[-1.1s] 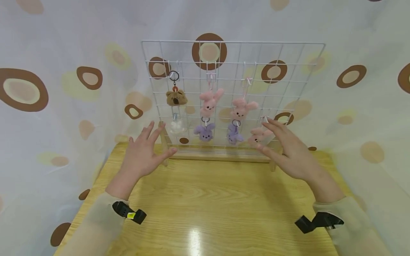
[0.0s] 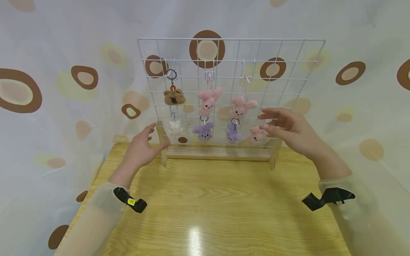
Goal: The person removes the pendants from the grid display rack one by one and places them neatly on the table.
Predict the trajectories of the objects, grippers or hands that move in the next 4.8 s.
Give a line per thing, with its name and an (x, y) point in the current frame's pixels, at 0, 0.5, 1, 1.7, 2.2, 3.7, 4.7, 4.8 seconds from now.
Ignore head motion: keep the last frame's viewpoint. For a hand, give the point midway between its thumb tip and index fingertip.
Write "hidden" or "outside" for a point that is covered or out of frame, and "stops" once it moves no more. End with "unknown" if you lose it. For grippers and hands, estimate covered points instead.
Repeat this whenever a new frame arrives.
right hand: (265, 120) (262, 120) (260, 116) (261, 106) (262, 101) (252, 90) (249, 86) (250, 86)

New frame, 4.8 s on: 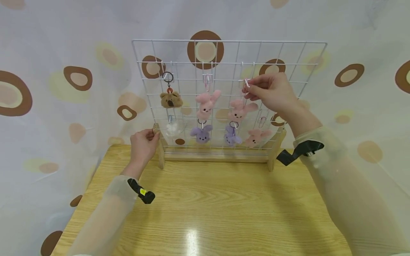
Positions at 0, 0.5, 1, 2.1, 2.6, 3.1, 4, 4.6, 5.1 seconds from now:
pink plush bunny keychain: (240, 110) (242, 110) (244, 112) (250, 117) (257, 128) (264, 138) (266, 157) (267, 173) (266, 184)
right hand: (249, 89) (251, 87) (252, 88) (259, 92) (265, 100) (271, 110) (277, 137) (275, 157) (274, 168)

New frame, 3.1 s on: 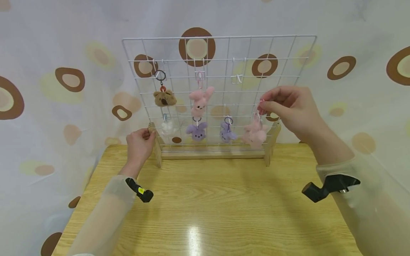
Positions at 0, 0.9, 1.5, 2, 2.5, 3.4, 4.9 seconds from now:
pink plush bunny keychain: (257, 134) (260, 152) (262, 168) (262, 179) (261, 186) (258, 187) (256, 179)
right hand: (262, 105) (270, 132) (269, 152) (269, 163) (268, 169) (263, 169) (260, 158)

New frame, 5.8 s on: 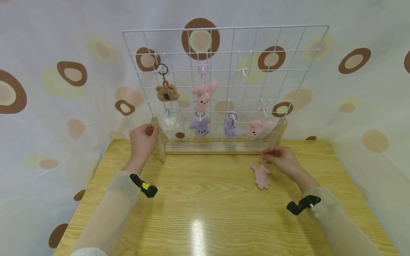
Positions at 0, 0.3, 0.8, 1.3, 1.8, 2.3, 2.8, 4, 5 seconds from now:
right hand: (265, 153) (266, 151) (265, 148) (261, 144) (256, 131) (244, 117) (233, 105) (213, 87) (209, 76)

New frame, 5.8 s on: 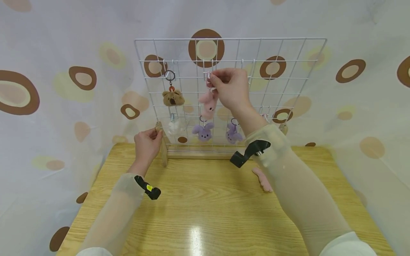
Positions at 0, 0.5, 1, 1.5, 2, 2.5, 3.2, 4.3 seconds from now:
pink plush bunny keychain: (209, 105) (208, 106) (210, 107) (213, 110) (225, 118) (236, 133) (242, 155) (244, 179)
right hand: (214, 79) (214, 80) (216, 80) (220, 81) (231, 89) (241, 109) (247, 135) (249, 161)

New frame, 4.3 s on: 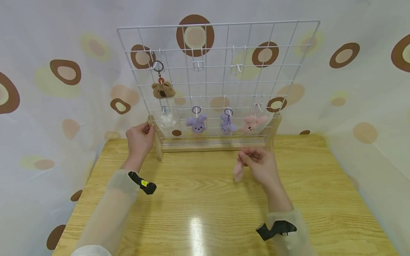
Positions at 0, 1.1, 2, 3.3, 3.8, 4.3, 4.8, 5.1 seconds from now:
pink plush bunny keychain: (239, 171) (237, 180) (237, 178) stops
right hand: (244, 153) (242, 160) (238, 156) (238, 154) (238, 147) (236, 137) (228, 123) (218, 114)

